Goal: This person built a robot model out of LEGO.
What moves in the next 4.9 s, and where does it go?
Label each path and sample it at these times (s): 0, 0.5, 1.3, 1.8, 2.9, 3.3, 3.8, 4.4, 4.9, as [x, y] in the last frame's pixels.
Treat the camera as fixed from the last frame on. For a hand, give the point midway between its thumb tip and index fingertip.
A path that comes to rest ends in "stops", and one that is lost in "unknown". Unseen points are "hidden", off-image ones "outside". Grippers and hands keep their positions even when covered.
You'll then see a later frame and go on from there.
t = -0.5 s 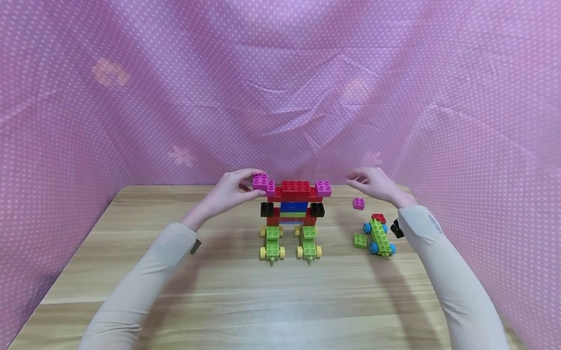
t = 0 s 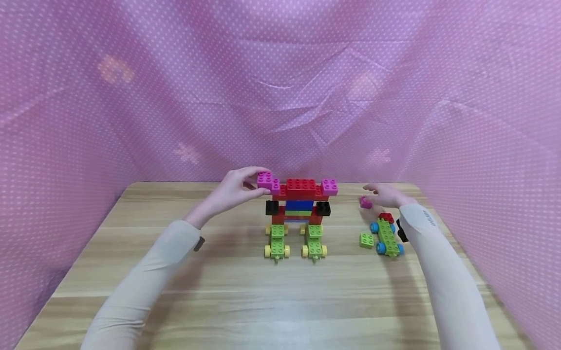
pink 2x2 brick: [366, 202] [363, 204] [353, 199] [352, 185] [340, 181] [338, 183] stops
left hand: [266, 183] [266, 183] [266, 183] [266, 183] [268, 180] [292, 170] [320, 180] [324, 185] [323, 186]
right hand: [358, 193] [358, 211] [347, 203] [346, 188] [338, 183] stops

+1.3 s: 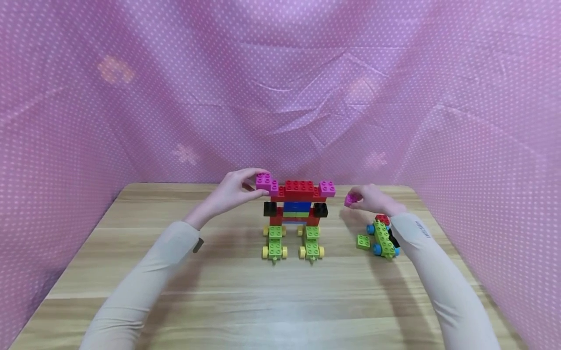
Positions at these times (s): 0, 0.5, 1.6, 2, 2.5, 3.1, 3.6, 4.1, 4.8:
pink 2x2 brick: [351, 200] [349, 186] [339, 181] [336, 183] stops
left hand: [265, 184] [265, 184] [266, 181] [290, 172] [318, 181] [322, 187] stops
right hand: [344, 204] [343, 190] [335, 184] stops

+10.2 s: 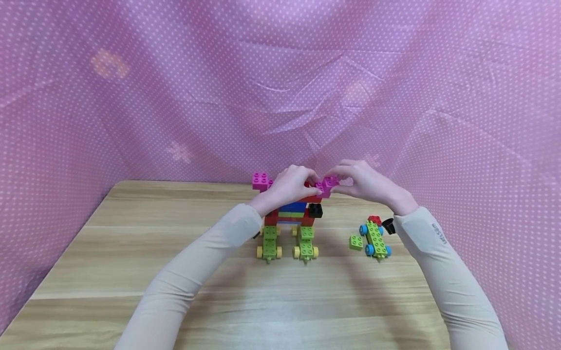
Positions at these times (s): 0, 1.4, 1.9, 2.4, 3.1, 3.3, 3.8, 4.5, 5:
left hand: [317, 187] [317, 186] [316, 187] [310, 186] [274, 180] [267, 180] [262, 184] stops
right hand: [324, 185] [329, 183] [331, 184] [331, 184] [332, 184] [333, 183] [341, 184] [369, 205] [377, 216]

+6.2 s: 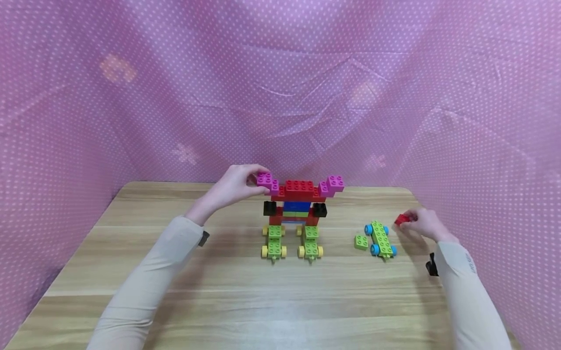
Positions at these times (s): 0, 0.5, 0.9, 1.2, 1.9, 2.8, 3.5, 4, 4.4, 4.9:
red 2x2 brick: [403, 219] [391, 198] [386, 193] [383, 199] [331, 194] [308, 194] [314, 201] [313, 199] [312, 199] [309, 198]
left hand: [266, 183] [265, 185] [270, 193] [272, 198] [267, 190] stops
right hand: [397, 222] [387, 197] [372, 183] [361, 184] [320, 185] [300, 187] stops

